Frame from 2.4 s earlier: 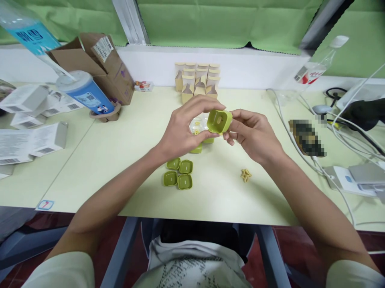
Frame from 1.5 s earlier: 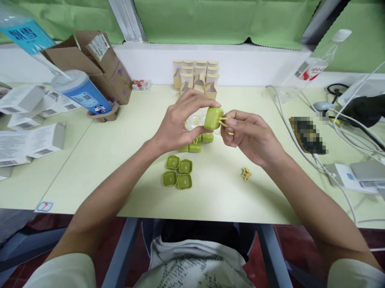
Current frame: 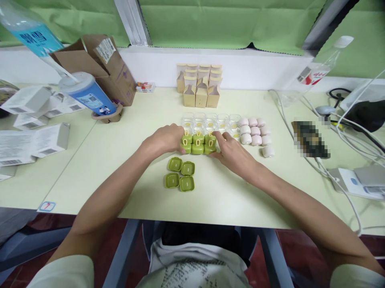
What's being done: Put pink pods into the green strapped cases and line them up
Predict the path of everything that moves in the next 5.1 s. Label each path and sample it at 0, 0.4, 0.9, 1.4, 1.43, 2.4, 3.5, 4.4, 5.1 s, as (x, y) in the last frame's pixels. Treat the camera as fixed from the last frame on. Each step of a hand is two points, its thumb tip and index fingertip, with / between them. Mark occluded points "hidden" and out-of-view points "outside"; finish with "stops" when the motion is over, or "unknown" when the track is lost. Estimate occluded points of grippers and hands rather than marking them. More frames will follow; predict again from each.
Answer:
green case lid: (172, 181) (172, 181) (172, 181) (172, 181) (172, 181) (170, 176) (173, 171) (202, 151) (207, 160)
green case lid: (175, 165) (175, 165) (175, 165) (176, 165) (176, 164) (187, 178) (198, 168) stops
green case lid: (187, 184) (187, 184) (188, 184) (210, 179) (212, 179) (210, 178) (211, 169) stops
green case lid: (188, 169) (188, 169) (190, 167) (201, 171) (202, 171) (223, 178) (225, 170) stops
yellow loop strap: hidden hidden hidden hidden hidden hidden (249, 175) (218, 149) hidden
left hand: (183, 152)/(178, 145) (183, 153)/(178, 147) (190, 130)/(189, 129) (173, 163)/(178, 164) (172, 165)/(177, 165) (179, 187)/(181, 175) (173, 176)/(178, 159) (204, 165)/(201, 142) (209, 175)/(212, 149)
right hand: (213, 152)/(212, 138) (211, 151)/(210, 135) (194, 176)/(193, 178) (217, 170)/(216, 175) (218, 170)/(217, 175) (214, 184)/(213, 179) (254, 176)/(245, 170) (222, 155)/(217, 151) (213, 166)/(208, 167)

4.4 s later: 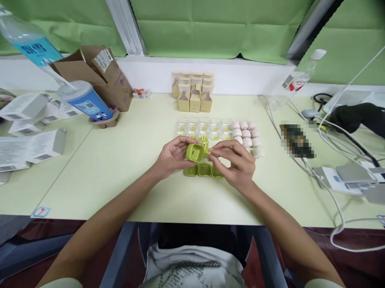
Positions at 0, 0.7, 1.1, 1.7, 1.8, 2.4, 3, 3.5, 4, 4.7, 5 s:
green case lid: (195, 153) (201, 161) (202, 163) (203, 164) (204, 164) (209, 157) (210, 156) (220, 149) (222, 149) (224, 149) (220, 150)
yellow loop strap: (209, 151) hidden hidden hidden hidden (201, 157) (199, 157) hidden hidden hidden (222, 145)
left hand: (197, 167)/(194, 145) (201, 176)/(204, 152) (203, 176)/(205, 154) (204, 176)/(206, 155) (203, 174)/(206, 153) (203, 164)/(201, 158) (198, 153)/(195, 157) (190, 150)/(193, 145) (175, 137)/(172, 137) stops
right hand: (213, 157)/(208, 153) (205, 167)/(200, 168) (205, 168)/(201, 171) (208, 169)/(202, 174) (210, 167)/(202, 173) (204, 168)/(201, 147) (206, 165)/(206, 150) (216, 156)/(219, 141) (213, 153)/(224, 147) (219, 150)/(225, 145) (218, 149)/(224, 135)

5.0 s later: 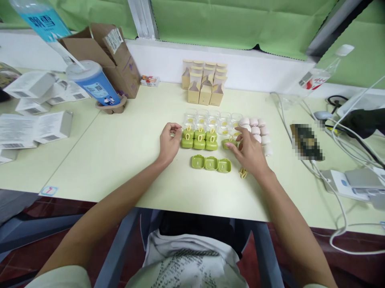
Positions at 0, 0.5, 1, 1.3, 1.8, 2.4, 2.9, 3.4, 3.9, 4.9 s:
green case lid: (229, 144) (226, 138) stops
green case lid: (198, 162) (198, 162) (198, 162) (198, 162) (200, 158) (204, 152) (206, 154) (212, 156) (213, 160) (219, 165)
yellow loop strap: (232, 139) (226, 133) stops
yellow loop strap: hidden hidden hidden hidden (247, 168) (243, 165) (233, 149) (216, 155) hidden hidden
left hand: (182, 127)/(180, 129) (182, 131)/(182, 130) (181, 132)/(183, 130) (184, 132)/(184, 130) (208, 172)/(215, 153) (210, 159)/(215, 144) (211, 160)/(215, 146) (218, 166)/(220, 145) (220, 170)/(223, 152) (218, 168)/(228, 155)
right hand: (226, 143)/(234, 130) (231, 145)/(227, 144) (231, 144)/(226, 142) (243, 158)/(240, 156) (253, 171)/(253, 171) (242, 164)/(241, 164) (235, 153)/(233, 151) (218, 160)/(216, 165) (217, 164)/(211, 166) (222, 161)/(230, 161)

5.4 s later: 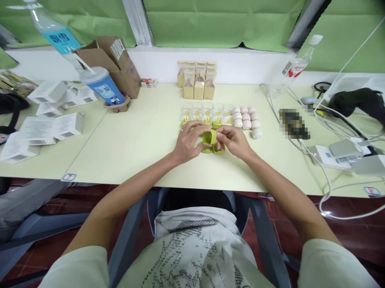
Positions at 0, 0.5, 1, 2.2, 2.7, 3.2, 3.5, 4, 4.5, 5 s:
green case lid: (210, 138) (211, 131) (218, 127) (217, 130) stops
green case lid: (207, 150) (207, 150) hidden (207, 147) (205, 141) (205, 140) (207, 143) (208, 144) (209, 142) (208, 132)
yellow loop strap: hidden hidden hidden (236, 151) (232, 126) (209, 136) hidden hidden hidden hidden
left hand: (211, 144)/(212, 127) (211, 140)/(211, 122) (208, 137)/(207, 123) (210, 153)/(213, 140) (205, 145)/(210, 131) (207, 145)/(211, 125) (208, 147)/(212, 129) (214, 153)/(215, 135) (216, 153)/(213, 132) (208, 140)/(206, 126)
right hand: (214, 135)/(215, 139) (218, 128)/(219, 137) (216, 138)/(220, 123) (231, 154)/(237, 151) (231, 133)/(230, 127) (212, 142)/(208, 141) (213, 145)/(209, 145) (211, 147)/(210, 147) (213, 145)/(211, 147) (212, 138)/(212, 134)

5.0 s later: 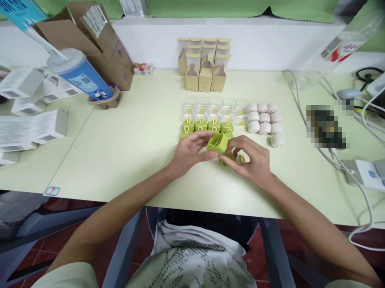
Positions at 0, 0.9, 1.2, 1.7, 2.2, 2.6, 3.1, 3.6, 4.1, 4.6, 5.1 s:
green case lid: (217, 144) (217, 147) (249, 126) (241, 131) (241, 127) stops
green case lid: (228, 159) (228, 159) (228, 159) (228, 159) (228, 159) (228, 160) (220, 156) (217, 153) (216, 157) stops
yellow loop strap: hidden (227, 148) (231, 140) (237, 130) (242, 122) stops
yellow loop strap: (241, 158) (241, 158) (241, 158) (241, 158) (241, 158) (245, 156) (227, 154) hidden hidden hidden hidden
left hand: (217, 158)/(215, 136) (218, 155)/(219, 142) (205, 142)/(198, 123) (183, 122)/(176, 117) (182, 124)/(178, 119) (225, 174)/(229, 163) (222, 163)/(222, 150) (219, 160)/(221, 144) (218, 162)/(225, 147) (223, 168)/(223, 142) (226, 169)/(218, 143)
right hand: (222, 154)/(223, 149) (220, 161)/(227, 142) (245, 138)/(248, 118) (242, 136)/(239, 124) (249, 132)/(247, 130) (244, 156)/(246, 157) (230, 156)/(226, 158) (224, 158)/(220, 160) (224, 161)/(216, 163) (221, 165)/(213, 166) (222, 165)/(214, 167)

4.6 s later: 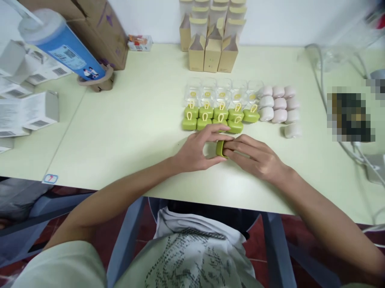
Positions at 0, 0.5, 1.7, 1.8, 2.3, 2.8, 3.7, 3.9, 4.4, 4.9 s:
green case lid: (221, 149) (221, 147) (229, 144) (227, 140) (230, 136) (232, 136) (253, 130) (253, 128) (252, 127) (251, 125)
yellow loop strap: hidden hidden hidden (237, 137) (242, 138) (246, 136) hidden hidden (256, 122) (253, 121)
left hand: (229, 160)/(230, 131) (233, 161)/(225, 132) (232, 159)/(240, 129) (230, 156)/(239, 129) (229, 151)/(240, 129) (232, 153)/(238, 126) (197, 136)/(198, 122) (199, 139)/(201, 126) (201, 141)/(206, 128) (204, 150)/(196, 148)
right hand: (227, 157)/(218, 158) (229, 157)/(220, 159) (233, 137)/(232, 141) (235, 133)/(235, 140) (243, 135)/(241, 140) (235, 143)/(238, 131) (252, 137)/(248, 124) (254, 135)/(249, 123) (257, 132)/(251, 121) (257, 131)/(250, 119)

